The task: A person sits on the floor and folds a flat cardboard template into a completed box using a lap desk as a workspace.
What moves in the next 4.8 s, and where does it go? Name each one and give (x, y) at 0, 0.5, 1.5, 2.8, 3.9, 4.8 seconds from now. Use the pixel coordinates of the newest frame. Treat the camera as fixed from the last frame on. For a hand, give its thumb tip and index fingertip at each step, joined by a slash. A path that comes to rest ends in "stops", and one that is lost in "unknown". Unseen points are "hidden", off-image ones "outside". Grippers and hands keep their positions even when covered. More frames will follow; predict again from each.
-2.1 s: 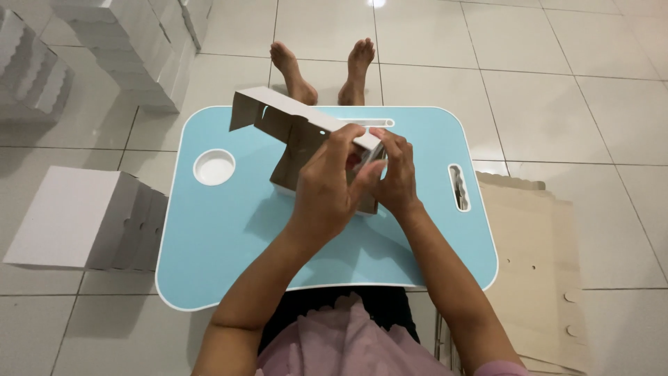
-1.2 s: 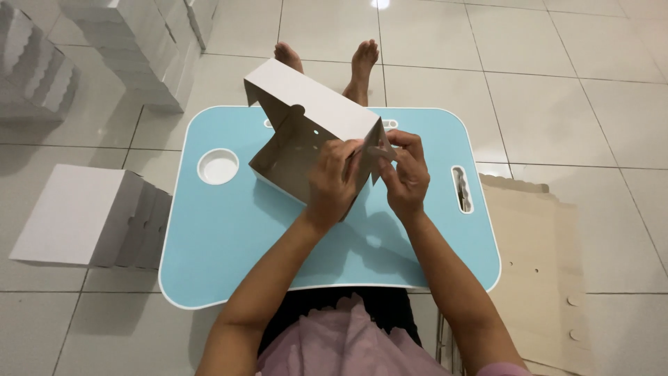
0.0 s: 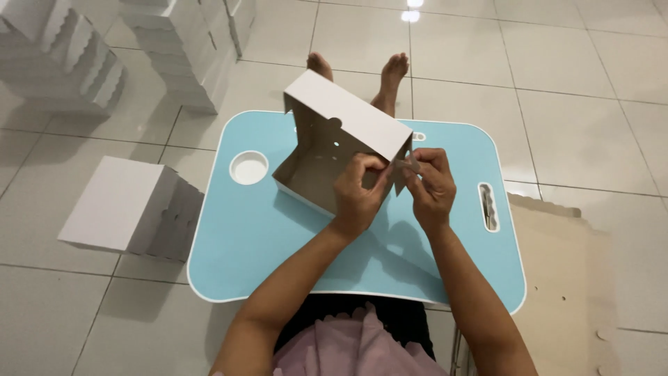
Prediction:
white cardboard box: (339, 148) (335, 160) (336, 166) stops
left hand: (393, 165)/(382, 167) (391, 167)/(390, 164) (393, 170)/(397, 167) (402, 174)/(394, 173) (394, 170)/(386, 163) (399, 178)/(390, 180)
right hand: (405, 168)/(400, 166) (406, 168)/(401, 166) (408, 164)/(402, 164) (409, 167)/(409, 169) (396, 174)/(397, 167) (418, 163)/(429, 157)

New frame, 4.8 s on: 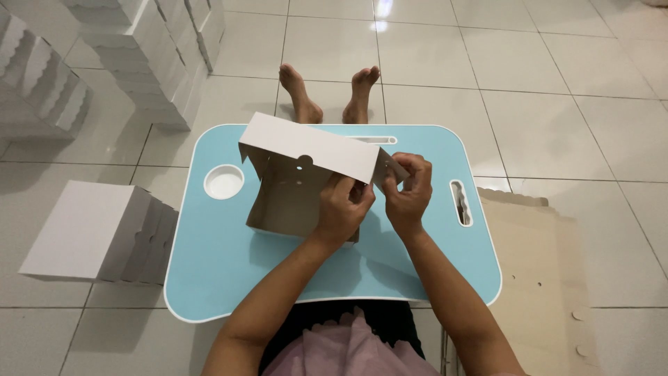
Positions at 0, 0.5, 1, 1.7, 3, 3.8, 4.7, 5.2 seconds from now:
white cardboard box: (310, 178) (316, 163) (312, 152) (309, 156) (307, 171) (305, 178) (315, 169) (326, 182)
left hand: (370, 182)/(362, 185) (365, 175)/(359, 180) (358, 166)/(352, 172) (362, 169)/(359, 172) (366, 171)/(364, 178) (367, 172)/(362, 170) (373, 185)/(380, 168) (288, 162)/(252, 136)
right hand: (387, 167)/(396, 160) (382, 168)/(399, 154) (379, 170)/(392, 154) (376, 171)/(373, 168) (378, 171)/(373, 170) (376, 171)/(374, 167) (365, 175)/(384, 154) (385, 165)/(396, 157)

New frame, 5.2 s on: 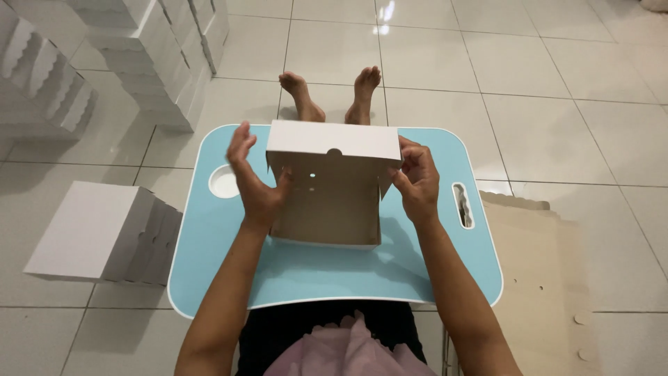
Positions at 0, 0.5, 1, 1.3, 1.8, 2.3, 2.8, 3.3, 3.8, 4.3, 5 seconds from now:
white cardboard box: (330, 183) (330, 192) (332, 192) (332, 193) (340, 183) (340, 181) (344, 177) (341, 187) (340, 195) (347, 194) (355, 192)
left hand: (292, 162)/(256, 136) (290, 173)/(260, 153) (316, 191)/(288, 178) (315, 201)/(303, 189) (290, 177)/(290, 181) (293, 178)/(290, 185) (295, 184)/(284, 179) (292, 176)/(282, 183) (279, 173)/(281, 178) (285, 174)/(272, 144) (298, 183)/(305, 156)
right hand: (389, 166)/(400, 158) (356, 190)/(367, 190) (297, 179)/(302, 177) (312, 149)/(309, 158) (300, 178)/(300, 171) (309, 188)/(307, 179) (310, 188)/(312, 175) (307, 197)/(302, 185) (413, 197)/(434, 186) (398, 178)/(396, 180) (392, 175)/(391, 152)

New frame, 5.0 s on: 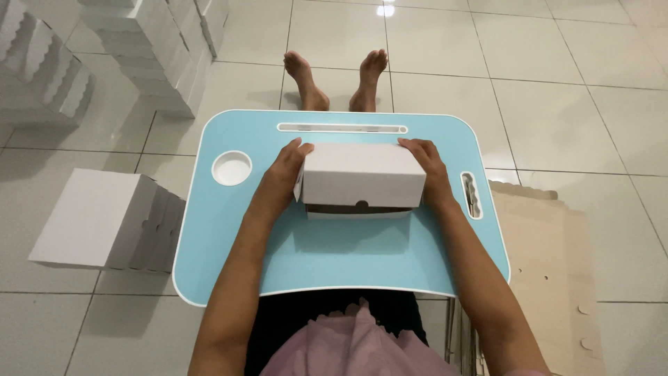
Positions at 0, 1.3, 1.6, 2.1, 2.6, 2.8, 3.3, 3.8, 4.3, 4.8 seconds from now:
white cardboard box: (362, 180) (356, 172) (345, 166) (229, 159) (40, 207) (52, 206) (89, 201) stops
flat cardboard box template: (533, 275) (533, 275) (533, 275) (533, 275) (533, 275) (533, 275) (533, 275) (533, 275) (533, 275) (544, 204)
left hand: (303, 170)/(311, 143) (330, 183)/(327, 151) (323, 176)/(297, 138) (203, 180)/(164, 163) (36, 253)/outside (58, 251)/(6, 268) (161, 223)/(123, 196) (234, 208)/(216, 183) (382, 194)/(377, 164) (408, 200)/(406, 171)
right hand: (399, 163)/(399, 139) (377, 181)/(380, 149) (386, 168)/(384, 150) (284, 137)/(276, 134) (96, 180)/(92, 155) (99, 180)/(99, 154) (160, 183)/(158, 153) (292, 149)/(296, 125) (418, 174)/(436, 151) (440, 193)/(463, 174)

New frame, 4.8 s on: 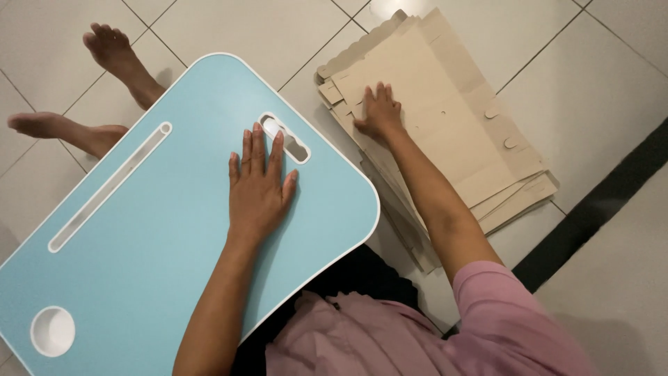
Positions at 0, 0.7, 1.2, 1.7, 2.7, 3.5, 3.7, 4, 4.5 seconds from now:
flat cardboard box template: (433, 120) (471, 153) (327, 229) (119, 258) (189, 192) (158, 206) (174, 198) (176, 199) (181, 196)
left hand: (296, 171)/(281, 135) (332, 162)/(323, 123) (276, 122)/(280, 75) (137, 163)/(81, 127) (253, 302)/(248, 251) (255, 273)/(248, 235) (280, 285)/(256, 235) (248, 293)/(213, 246) (260, 303)/(220, 247)
right hand: (353, 122)/(369, 88) (480, 101)/(485, 116) (294, 112)/(298, 107) (202, 167)/(186, 139) (316, 274)/(288, 226) (298, 211)/(283, 193) (262, 288)/(250, 241) (305, 268)/(302, 208) (304, 278)/(297, 213)

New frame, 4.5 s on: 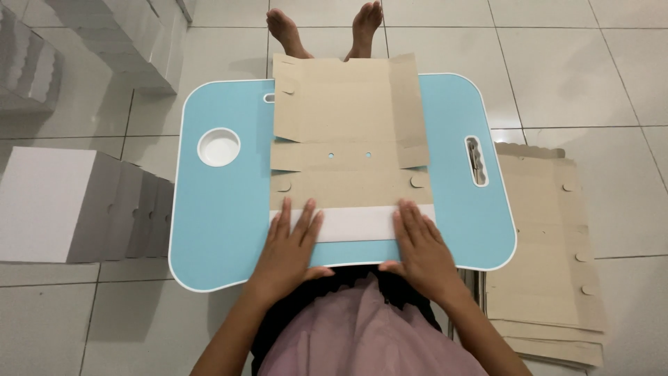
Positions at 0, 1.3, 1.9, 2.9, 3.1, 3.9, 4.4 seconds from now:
flat cardboard box template: (351, 155) (343, 137) (340, 136) (338, 147) (340, 147) stops
left hand: (330, 276)/(319, 214) (332, 163)/(332, 135) (361, 174)/(357, 143) (322, 126)/(309, 102) (319, 124)/(309, 100) (323, 133)/(315, 106) (307, 130)/(297, 104)
right hand: (378, 271)/(395, 213) (385, 150)/(376, 131) (355, 86)/(357, 70) (340, 123)/(335, 112) (322, 129)/(328, 110) (379, 120)/(392, 101) (344, 139)/(350, 113)

